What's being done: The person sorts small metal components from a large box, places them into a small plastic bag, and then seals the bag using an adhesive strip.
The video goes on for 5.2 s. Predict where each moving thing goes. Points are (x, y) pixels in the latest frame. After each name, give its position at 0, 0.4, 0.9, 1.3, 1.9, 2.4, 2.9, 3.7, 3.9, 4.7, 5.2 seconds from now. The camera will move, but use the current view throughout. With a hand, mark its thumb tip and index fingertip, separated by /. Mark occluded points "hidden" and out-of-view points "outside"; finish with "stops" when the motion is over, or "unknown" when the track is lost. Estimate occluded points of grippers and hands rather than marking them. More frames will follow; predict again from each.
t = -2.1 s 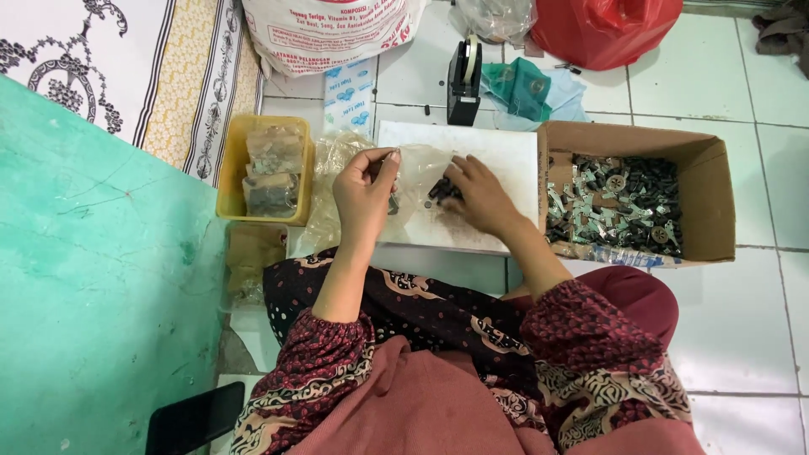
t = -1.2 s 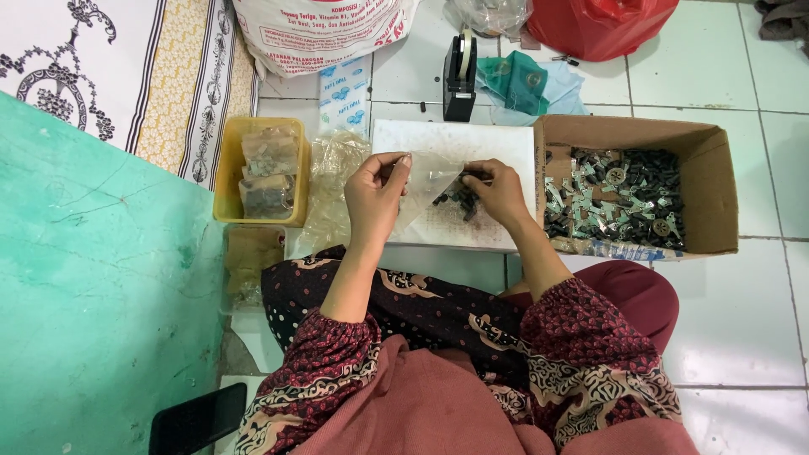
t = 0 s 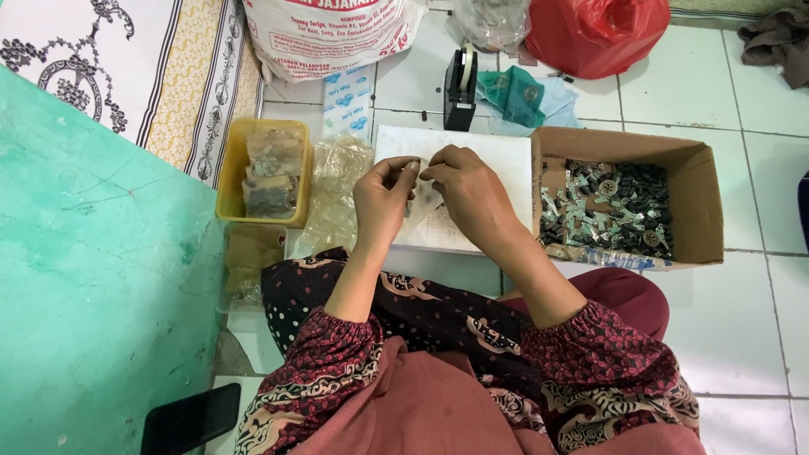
small clear plastic bag: (418, 202) (416, 185) (405, 183) (410, 185) (416, 185) (421, 185) (419, 196) (395, 194) (385, 190) (383, 190) (421, 192)
pinch of small black parts: hidden hidden hidden (442, 195) (447, 190) (463, 181) (430, 167) hidden hidden hidden hidden
left hand: (415, 168)/(417, 164) (398, 162)/(400, 157) (387, 159)/(388, 156) (394, 160)/(394, 157) (399, 162)/(401, 159) (408, 168)/(407, 161) (414, 169)/(416, 163) (385, 165)/(388, 158) (372, 164)/(375, 153) (382, 168)/(385, 174) (423, 166)/(427, 173)
right hand: (437, 182)/(427, 176) (449, 154)/(434, 146) (434, 208)/(424, 196) (444, 206)/(438, 191) (450, 199)/(449, 187) (455, 193)/(455, 176) (428, 180)/(425, 162) (410, 182)/(407, 176) (417, 191)/(412, 177) (458, 208)/(454, 172) (463, 215)/(459, 202)

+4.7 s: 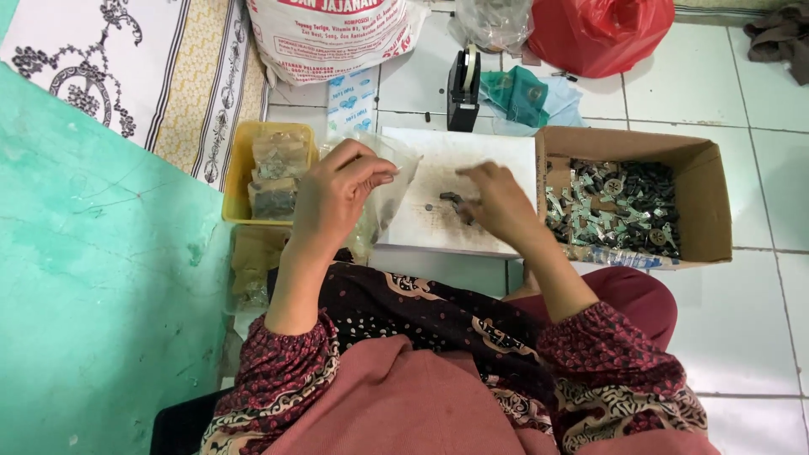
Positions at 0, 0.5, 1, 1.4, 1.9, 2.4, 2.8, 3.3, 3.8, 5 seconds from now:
small clear plastic bag: (393, 190) (430, 192) (442, 193) (437, 194) (433, 200) (424, 206) (420, 204) (414, 184) (422, 190) (428, 201)
handful of small dark parts: (465, 215) (471, 212) (480, 212) (491, 204) (504, 157) (444, 149) hidden hidden hidden hidden
handful of small dark parts: (450, 197) (450, 197) (450, 197) (450, 197) (450, 197) (450, 197) (450, 197) (450, 201) (450, 204) (492, 153)
left hand: (392, 168)/(395, 174) (432, 165)/(437, 173) (442, 165)/(450, 170) (440, 167)/(450, 171) (447, 172)/(454, 178) (438, 173)/(439, 177) (437, 171)/(437, 174) (414, 155)/(417, 163) (427, 165)/(426, 169) (441, 177)/(441, 181)
right hand: (466, 207)/(462, 172) (471, 214)/(467, 201) (477, 220)/(473, 206) (485, 200)/(489, 185) (510, 157)/(507, 139) (449, 160)/(431, 151) (443, 159)/(421, 143) (432, 224)/(436, 187) (452, 206)/(445, 201) (494, 158)/(481, 149)

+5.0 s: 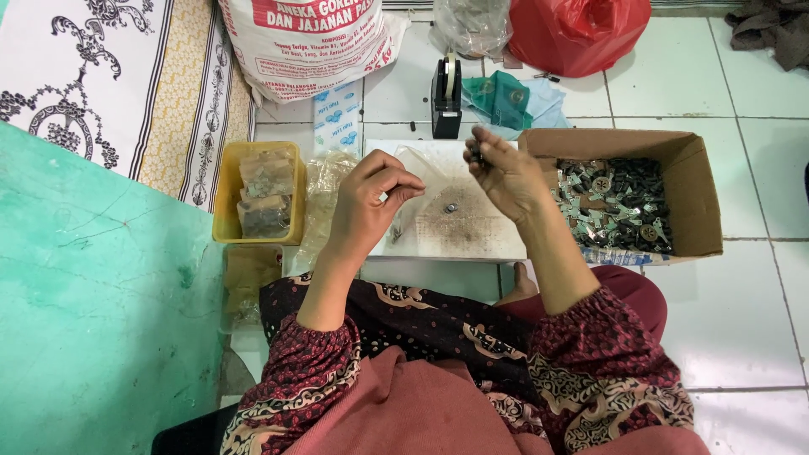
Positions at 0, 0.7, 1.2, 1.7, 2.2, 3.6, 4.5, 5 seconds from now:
small clear plastic bag: (410, 205) (402, 212) (405, 199) (408, 205) (400, 212) (443, 207) (447, 208) (443, 183)
small silver metal piece: (450, 207) (450, 207) (450, 204) (450, 203) (405, 162) hidden hidden hidden
left hand: (420, 180)/(421, 184) (413, 177)/(415, 183) (413, 177)/(414, 182) (416, 182)/(416, 185) (411, 182)/(410, 186) (436, 224)/(412, 195) (442, 259)/(436, 222) (468, 260)/(449, 232)
right hand: (480, 157)/(466, 149) (417, 157)/(400, 146) (456, 222)/(440, 215) (454, 213)/(451, 204) (412, 169)/(404, 151) (461, 144)/(462, 136) (460, 155)/(460, 139) (436, 233)/(417, 199)

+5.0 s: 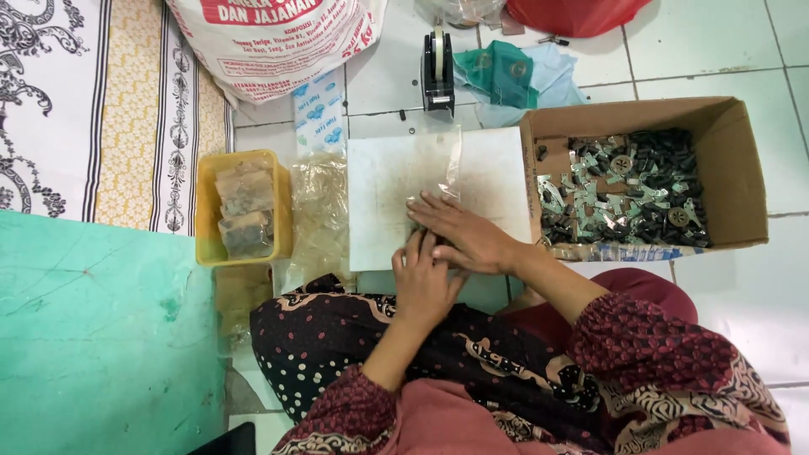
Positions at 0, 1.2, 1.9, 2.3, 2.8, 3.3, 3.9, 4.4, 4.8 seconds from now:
small clear plastic bag: (436, 190) (446, 213) (433, 218) (432, 219) (435, 221) (435, 224) stops
left hand: (472, 269)/(450, 239) (444, 216)/(451, 194) (396, 192)/(399, 183) (412, 195)/(414, 190) (416, 199)/(416, 192) (408, 195)/(389, 159) (419, 206)/(407, 188) (416, 207)/(412, 205) (420, 207)/(415, 203)
right hand: (431, 252)/(407, 212) (443, 147)/(446, 138) (451, 182)/(439, 180) (465, 184)/(441, 186) (453, 180)/(458, 176) (442, 190)/(439, 178) (444, 199)/(446, 194) (450, 197)/(442, 196) (446, 213)/(448, 197)

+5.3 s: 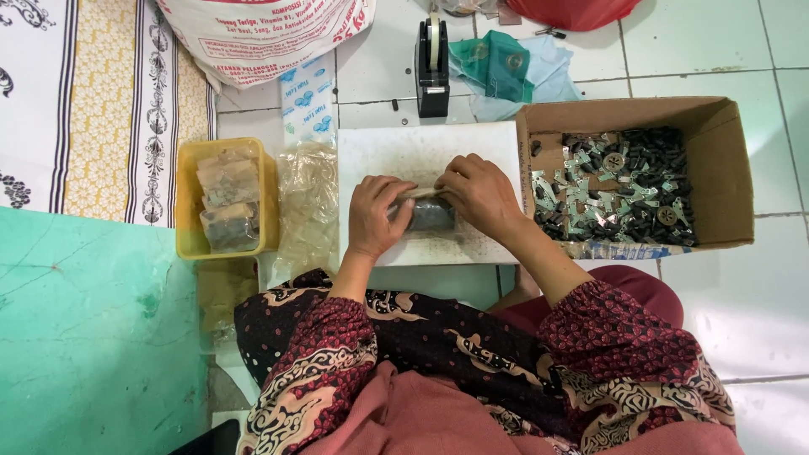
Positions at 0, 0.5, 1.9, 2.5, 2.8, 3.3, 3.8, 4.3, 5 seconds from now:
small clear plastic bag: (430, 211) (433, 217) (438, 220) (446, 215) (448, 218) (448, 220) (445, 220) (442, 219) (436, 217)
strip of clear adhesive tape: hidden hidden hidden hidden (443, 84) (446, 105) (445, 114) (448, 208) (437, 210)
left hand: (419, 203)/(413, 188) (428, 217)/(421, 187) (434, 235)/(434, 203) (438, 237)/(443, 209) (440, 237)/(443, 209) (443, 239)/(443, 212) (439, 238)/(440, 211) stops
right hand: (443, 198)/(443, 177) (444, 222)/(447, 175) (436, 233)/(440, 197) (445, 92)/(453, 92) (445, 82)/(448, 87) (448, 107)/(470, 100) (446, 112)/(466, 91) (454, 209)/(453, 203) (443, 212)/(443, 210)

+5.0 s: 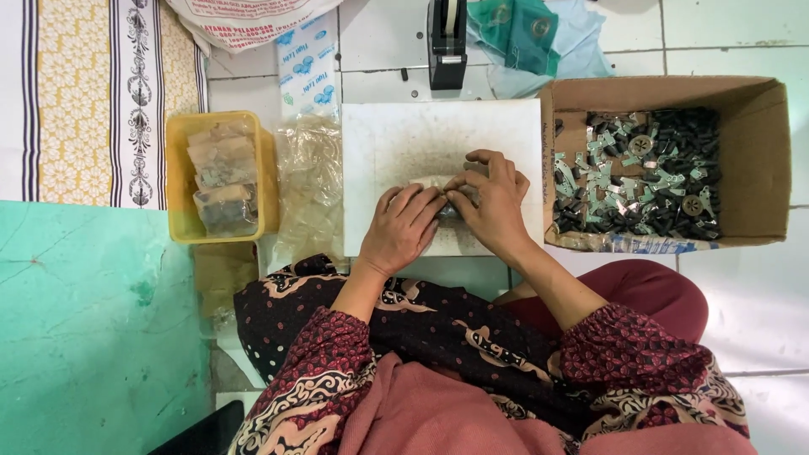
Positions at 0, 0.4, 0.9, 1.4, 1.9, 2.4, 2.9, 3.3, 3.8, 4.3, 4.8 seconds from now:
small clear plastic bag: (442, 200) (442, 200) (444, 200) (453, 202) (456, 205) (444, 182) (449, 182) (450, 187) (433, 195) (438, 186) (438, 187)
left hand: (440, 218)/(445, 195) (441, 218)/(443, 200) (440, 221)/(447, 201) (444, 223)/(454, 199) (488, 224)/(446, 165) (459, 173)/(401, 154) (455, 210)/(442, 162) (459, 214)/(445, 166) (443, 200)/(392, 152) (442, 205)/(399, 157) (437, 200)/(402, 158)
right hand: (450, 194)/(450, 192) (449, 194)/(451, 187) (447, 188)/(459, 169) (463, 171)/(463, 167) (451, 177)/(460, 168) (467, 171)/(471, 138) (468, 181)/(459, 167) (469, 173)/(472, 145) (459, 184)/(461, 168) (448, 203)/(456, 162) (449, 202)/(452, 166)

